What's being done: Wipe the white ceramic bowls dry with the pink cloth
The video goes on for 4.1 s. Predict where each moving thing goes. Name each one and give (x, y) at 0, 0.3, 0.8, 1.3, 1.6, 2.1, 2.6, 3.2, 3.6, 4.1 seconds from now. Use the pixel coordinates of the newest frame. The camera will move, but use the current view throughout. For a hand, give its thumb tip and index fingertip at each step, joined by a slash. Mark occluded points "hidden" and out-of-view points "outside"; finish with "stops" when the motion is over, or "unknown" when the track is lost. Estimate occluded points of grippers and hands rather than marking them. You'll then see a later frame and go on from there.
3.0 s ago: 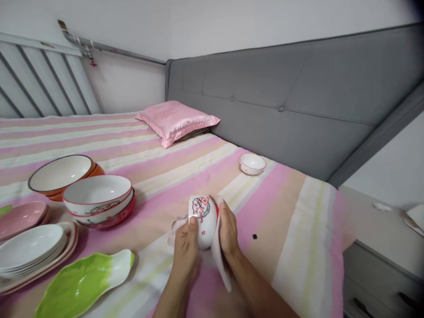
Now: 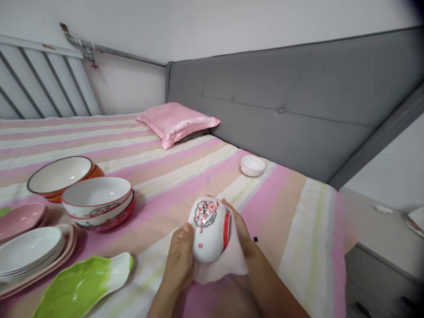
white floral bowl with red rim: (209, 229) (191, 217) (201, 211) (187, 209) (186, 211) (186, 212) (175, 212) (185, 214) (158, 209) (158, 211)
pink cloth: (225, 258) (210, 262) (209, 255) (200, 253) (210, 242) (216, 231) (214, 233) (217, 229) (194, 220) (196, 220)
left hand: (191, 221)/(199, 235) (155, 216)/(175, 202) (176, 208)/(186, 203) (184, 214)/(187, 213) (181, 215)/(180, 209) (181, 215)/(176, 207) (166, 213)/(167, 207) (174, 217)/(173, 212) (153, 215)/(148, 208) (153, 215)/(149, 209)
right hand: (221, 198)/(205, 199) (222, 201)/(191, 207) (214, 219)/(210, 202) (196, 241)/(180, 240) (222, 207)/(214, 201) (236, 199)/(228, 193) (238, 204)/(244, 198) (235, 210)/(239, 192) (214, 214)/(214, 197) (211, 227)/(205, 229)

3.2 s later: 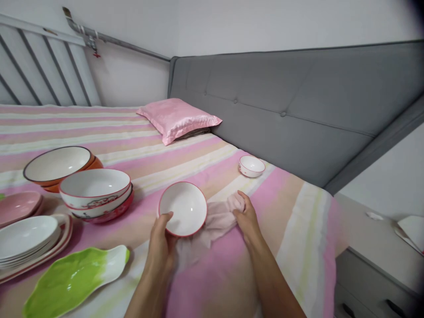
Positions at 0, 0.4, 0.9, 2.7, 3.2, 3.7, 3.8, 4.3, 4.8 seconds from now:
white floral bowl with red rim: (183, 209) (156, 204) (156, 206) (186, 207) (190, 208) (195, 208) (197, 210) (193, 208) (200, 207)
pink cloth: (213, 226) (192, 216) (194, 216) (198, 230) (202, 224) (206, 219) (209, 236) (200, 239) (200, 245)
left hand: (173, 212)/(172, 207) (151, 209)/(147, 201) (151, 209)/(147, 203) (189, 208)/(181, 213) unknown
right hand: (232, 209)/(237, 191) (211, 211)/(213, 194) (209, 223)/(202, 225) (188, 235)/(185, 217) unknown

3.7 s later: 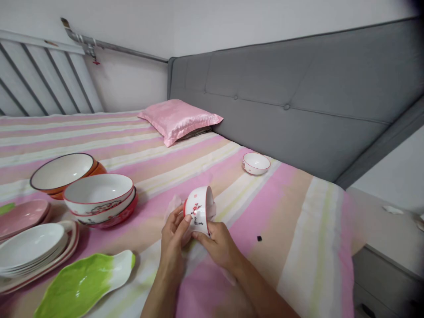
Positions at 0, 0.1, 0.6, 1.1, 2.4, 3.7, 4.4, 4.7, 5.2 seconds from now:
white floral bowl with red rim: (199, 210) (201, 212) (198, 210) (204, 208) (208, 209) (208, 208) (201, 209) (193, 212) (197, 213)
pink cloth: (211, 221) (215, 239) (205, 242) (206, 249) (212, 253) (211, 247) (211, 234) (213, 246) (221, 238)
left hand: (192, 212)/(187, 204) (195, 214)/(191, 203) (191, 210)/(189, 205) (190, 213)/(194, 207) (206, 217)/(200, 205) (202, 214)/(197, 205) (203, 216)/(193, 210) (190, 213)/(185, 207) unknown
right hand: (193, 231)/(191, 233) (195, 229)/(189, 222) (196, 241)/(192, 221) (200, 225)/(198, 231) (204, 231)/(196, 221) (214, 232)/(202, 218) (199, 237)/(197, 215) (212, 219)/(209, 197) (224, 208)/(228, 188)

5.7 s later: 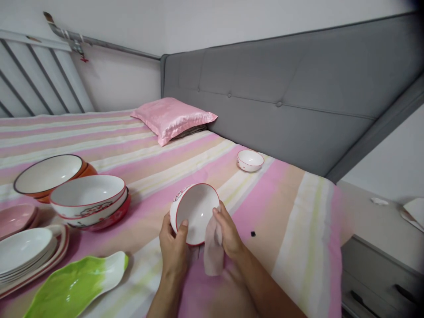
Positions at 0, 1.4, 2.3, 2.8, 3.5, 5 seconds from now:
white floral bowl with red rim: (195, 214) (207, 218) (203, 257) (200, 232) (201, 220) hidden
pink cloth: hidden (216, 231) (210, 241) (208, 236) (209, 235) (198, 246)
left hand: (186, 217)/(180, 206) (207, 234)/(195, 206) (199, 242)/(204, 242) (191, 226)/(192, 211) (194, 222)/(178, 202) unknown

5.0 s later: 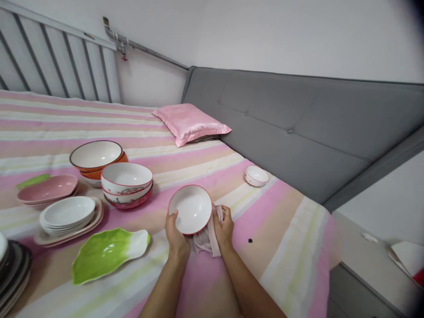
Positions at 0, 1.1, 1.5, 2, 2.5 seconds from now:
white floral bowl with red rim: hidden (190, 205) (200, 197) (236, 159) (265, 160)
pink cloth: (208, 237) (211, 232) (213, 232) (212, 223) (211, 224)
right hand: (216, 211)/(218, 207) (219, 205)/(213, 204) (209, 194)/(203, 193) (237, 170)/(235, 175) (260, 164)/(260, 167)

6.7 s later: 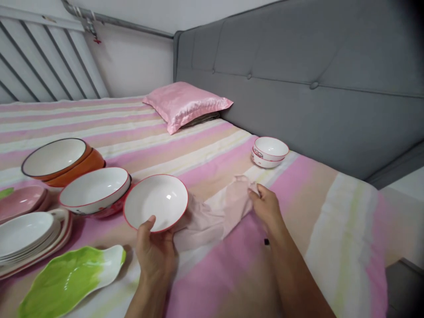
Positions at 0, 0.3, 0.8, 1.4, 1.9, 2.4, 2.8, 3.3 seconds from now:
pink cloth: (215, 215) (221, 216) (215, 219) (201, 198) (202, 197) (208, 205) (202, 211) (202, 211)
white floral bowl with red rim: (156, 203) (164, 204) (175, 207) (114, 201) (115, 201) (141, 203) (136, 204) (147, 207)
left hand: (158, 215)/(153, 205) (160, 213)/(157, 200) (166, 214)/(167, 202) (115, 220)/(100, 196) (114, 222)/(90, 197) (137, 217)/(134, 199) (132, 216)/(132, 198) (146, 216)/(144, 207)
right hand: (248, 191)/(245, 191) (261, 191)/(258, 178) (245, 204)/(236, 203) (257, 180)/(258, 178) (258, 176)/(258, 175) (252, 199)/(247, 197) (228, 215)/(220, 209) (179, 238)/(170, 238)

